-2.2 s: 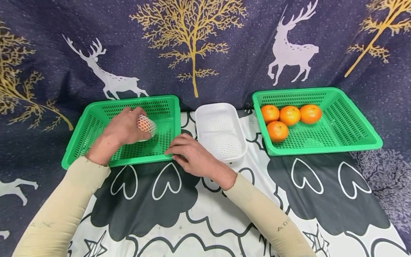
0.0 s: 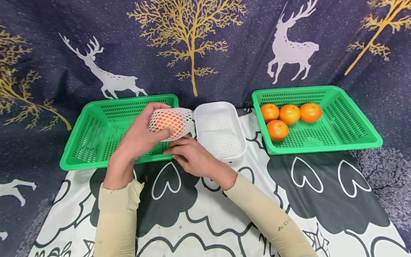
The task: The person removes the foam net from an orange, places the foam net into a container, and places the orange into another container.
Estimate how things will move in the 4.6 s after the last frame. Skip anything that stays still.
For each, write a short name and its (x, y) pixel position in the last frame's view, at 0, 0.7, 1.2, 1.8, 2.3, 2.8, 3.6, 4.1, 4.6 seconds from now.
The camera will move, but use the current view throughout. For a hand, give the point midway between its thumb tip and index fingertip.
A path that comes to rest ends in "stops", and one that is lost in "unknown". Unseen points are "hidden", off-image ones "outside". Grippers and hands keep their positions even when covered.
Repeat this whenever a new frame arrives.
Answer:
orange: (168, 125) (181, 132) (183, 134) (186, 131) (186, 129) (186, 129) (193, 130) (199, 130) (203, 129)
white foam net sleeve: (171, 124) (181, 132) (183, 133) (186, 130) (186, 128) (187, 127) (191, 128) (195, 129) (196, 128)
left hand: (168, 118) (182, 127) (182, 128) (184, 127) (185, 125) (186, 124) (193, 126) (197, 128) (196, 128)
right hand: (168, 155) (171, 153) (179, 146) (203, 125) (208, 122) (203, 128) (198, 133) (202, 136) (205, 135)

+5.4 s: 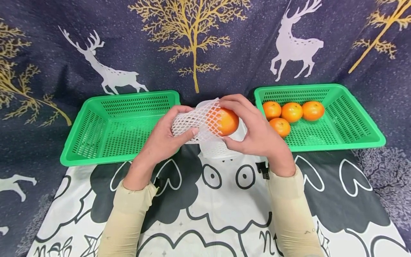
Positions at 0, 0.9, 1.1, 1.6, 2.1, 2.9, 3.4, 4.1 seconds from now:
orange: (223, 122) (245, 110) (250, 108) (261, 105) (272, 107) (294, 106) (306, 106) (301, 118)
white foam net sleeve: (197, 122) (198, 121) (199, 120) (201, 120) (206, 115) (216, 109) (223, 107) (225, 103)
left hand: (195, 121) (188, 117) (189, 116) (191, 120) (196, 115) (202, 110) (210, 108) (212, 103)
right hand: (219, 122) (243, 110) (247, 109) (259, 106) (273, 108) (292, 106) (302, 107) (299, 118)

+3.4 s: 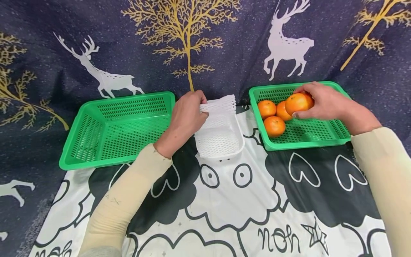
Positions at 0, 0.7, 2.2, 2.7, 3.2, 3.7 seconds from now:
orange: (298, 104) (295, 116) (290, 123) (291, 124) (295, 127) (294, 127)
left hand: (204, 108) (207, 103) (206, 110) (206, 112) (204, 113) (197, 115)
right hand: (295, 105) (292, 116) (288, 124) (289, 123) stops

